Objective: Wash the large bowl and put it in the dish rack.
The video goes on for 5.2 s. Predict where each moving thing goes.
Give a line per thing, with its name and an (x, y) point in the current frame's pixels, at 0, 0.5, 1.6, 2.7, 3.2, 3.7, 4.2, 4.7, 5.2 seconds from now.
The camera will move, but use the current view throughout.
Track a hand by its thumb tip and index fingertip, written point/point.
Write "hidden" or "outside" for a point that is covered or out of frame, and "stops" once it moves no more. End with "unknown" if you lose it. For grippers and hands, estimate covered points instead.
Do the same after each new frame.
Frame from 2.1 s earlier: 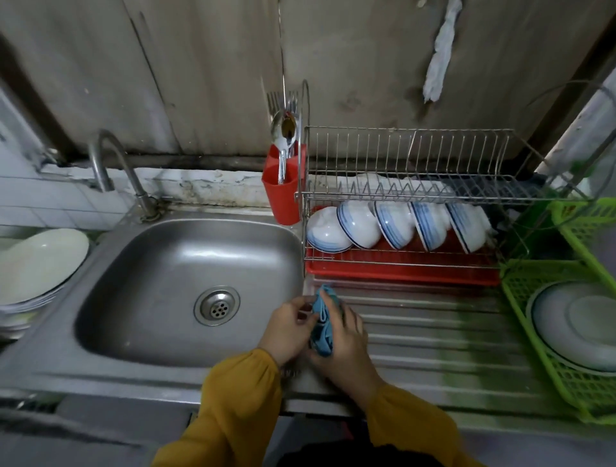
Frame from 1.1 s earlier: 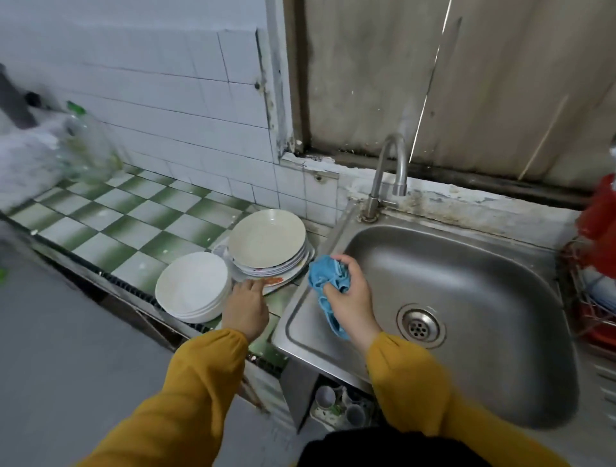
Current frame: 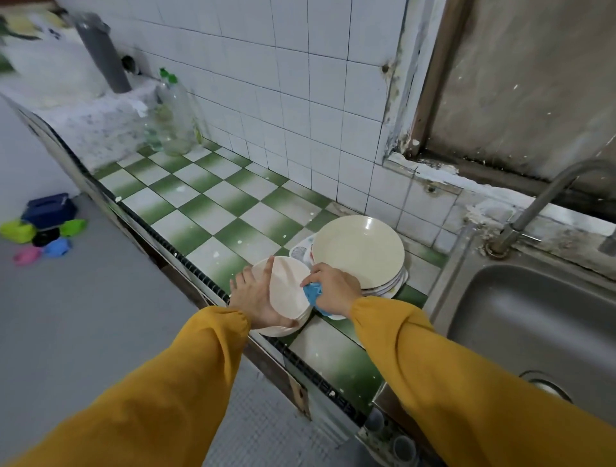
blue cloth: (314, 295) (340, 284) (336, 297) (325, 291) (383, 276) (519, 289) (594, 386) outside outside
white bowl with barcode sticker: (281, 292) (283, 287) (301, 255) (285, 243) (308, 239) (559, 325) outside outside outside
left hand: (298, 321)/(269, 256) (293, 320)/(269, 249) (278, 288)/(286, 290) (268, 270)/(258, 254) (285, 247)/(264, 226) (534, 285)/(520, 246) outside outside outside
right hand: (319, 298)/(302, 286) (331, 246)/(345, 267) (331, 258)/(334, 237) (316, 243)/(323, 224) (400, 259)/(383, 253) (491, 291)/(494, 264) (573, 394)/(562, 371) outside outside

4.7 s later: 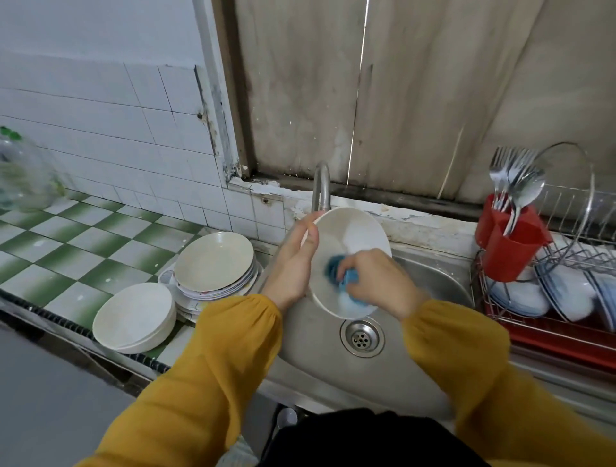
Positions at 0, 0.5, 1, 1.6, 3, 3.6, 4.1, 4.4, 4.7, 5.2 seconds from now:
blue cloth: (341, 274) (368, 269) (379, 309) (405, 299) (399, 325) (382, 309) (454, 266) (466, 246) (437, 253) (400, 265)
white bowl with barcode sticker: (349, 262) (394, 283) (417, 293) (444, 302) (422, 286) (395, 272) (419, 293) (405, 303) (416, 295) (398, 265)
left hand: (316, 220)/(331, 210) (362, 236)/(373, 227) (376, 252)/(390, 242) (399, 264)/(409, 252) (395, 257)/(396, 243) (345, 237)/(360, 234) (447, 327)/(421, 278) (411, 283)/(388, 248) (405, 267)/(400, 244) (373, 237)/(392, 227)
right hand: (354, 283)/(335, 280) (358, 279)/(352, 250) (375, 318)/(367, 278) (401, 305)/(385, 278) (378, 305)/(364, 294) (377, 333)/(360, 308) (447, 301)/(430, 275) (452, 240)/(447, 216) (429, 235)/(418, 244) (393, 273)/(386, 252)

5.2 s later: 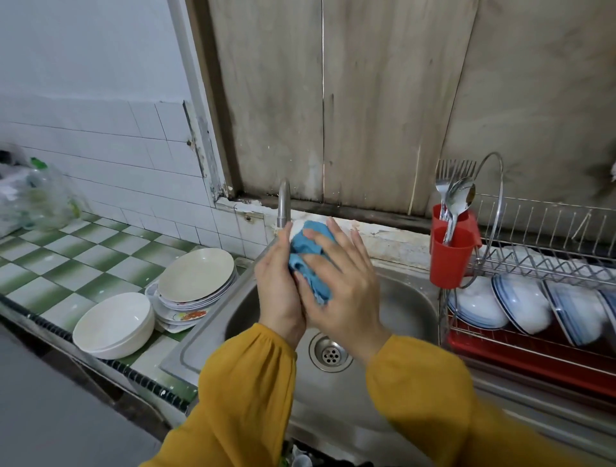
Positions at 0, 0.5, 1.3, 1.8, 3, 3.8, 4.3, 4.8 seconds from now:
blue cloth: (310, 258) (383, 280) (318, 255) (331, 276) (368, 263) (295, 237) (261, 253) (271, 251)
white bowl with barcode sticker: (313, 260) (325, 254) (306, 274) (290, 271) (304, 258) (275, 249) (283, 254) (261, 242)
left hand: (287, 233)/(307, 225) (270, 240)/(275, 222) (271, 245)/(276, 227) (246, 249)/(247, 241) (262, 248)/(280, 234) (244, 202)/(254, 199) (251, 224)/(262, 198) (227, 228)/(250, 193)
right hand: (299, 264)/(300, 248) (397, 257)/(377, 251) (310, 264)/(306, 235) (331, 276)/(317, 243) (369, 236)/(353, 242) (285, 224)/(296, 245) (246, 262)/(233, 246) (284, 252)/(273, 243)

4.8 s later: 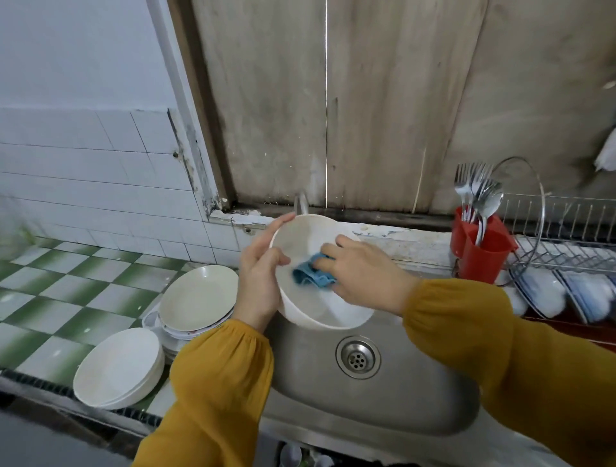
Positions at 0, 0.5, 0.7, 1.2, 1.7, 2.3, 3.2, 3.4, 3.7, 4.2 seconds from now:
blue cloth: (313, 273) (315, 271) (298, 303) (306, 280) (364, 277) outside outside outside hidden outside
white bowl with barcode sticker: (322, 272) (313, 279) (298, 278) (293, 297) (340, 317) (504, 260) outside hidden outside outside
left hand: (285, 262)/(299, 220) (282, 269)/(296, 229) (268, 264)/(284, 225) (270, 277)/(288, 239) (320, 273)/(341, 247) (419, 219)/(430, 192) outside outside outside outside
right hand: (329, 274)/(312, 264) (326, 266)/(303, 255) (296, 312)/(276, 298) (310, 289)/(303, 267) (370, 284)/(358, 283) (610, 305)/outside unknown

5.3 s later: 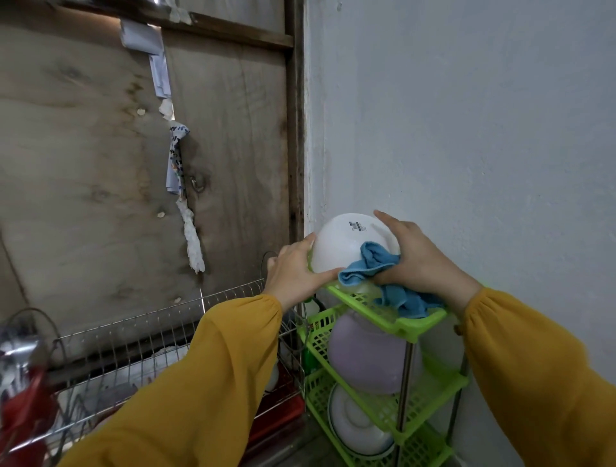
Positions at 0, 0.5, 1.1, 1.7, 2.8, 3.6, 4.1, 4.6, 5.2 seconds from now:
blue cloth: (387, 279) (214, 320) outside hidden hidden hidden hidden hidden hidden
left hand: (343, 265)/(316, 227) (192, 328)/(168, 280) outside unknown
right hand: (370, 278)/(376, 210) (221, 319)/(203, 279) outside unknown

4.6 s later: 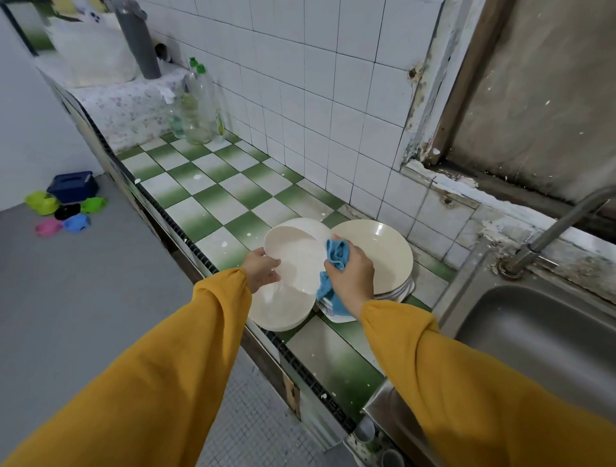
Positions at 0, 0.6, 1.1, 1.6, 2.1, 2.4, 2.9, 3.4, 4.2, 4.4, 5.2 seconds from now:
blue cloth: (334, 272) (337, 255) (349, 251) (364, 238) (369, 312) (401, 299) (442, 329) (471, 290) (455, 300) (444, 345) (464, 286)
white bowl: (300, 257) (292, 236) (304, 238) (396, 274) (397, 283) (451, 306) (474, 298) (533, 320) (514, 324) (484, 311) (510, 349)
left hand: (280, 265)/(274, 254) (266, 248)/(265, 235) (277, 228)/(261, 205) (338, 246)/(342, 224) (336, 226)/(360, 214) (389, 237)/(406, 225) (397, 216)/(426, 210) (480, 233)/(472, 231) (445, 244)/(464, 243) (434, 224)/(453, 222) (458, 289)/(457, 257)
right hand: (326, 262)/(334, 239) (334, 255)/(330, 221) (345, 224)/(364, 214) (349, 239)/(366, 219) (369, 310)/(346, 290) (392, 284)/(371, 258) (450, 321)/(418, 307) (476, 256)/(485, 237) (456, 275)/(463, 246) (427, 344)/(424, 330) (467, 268)/(497, 260)

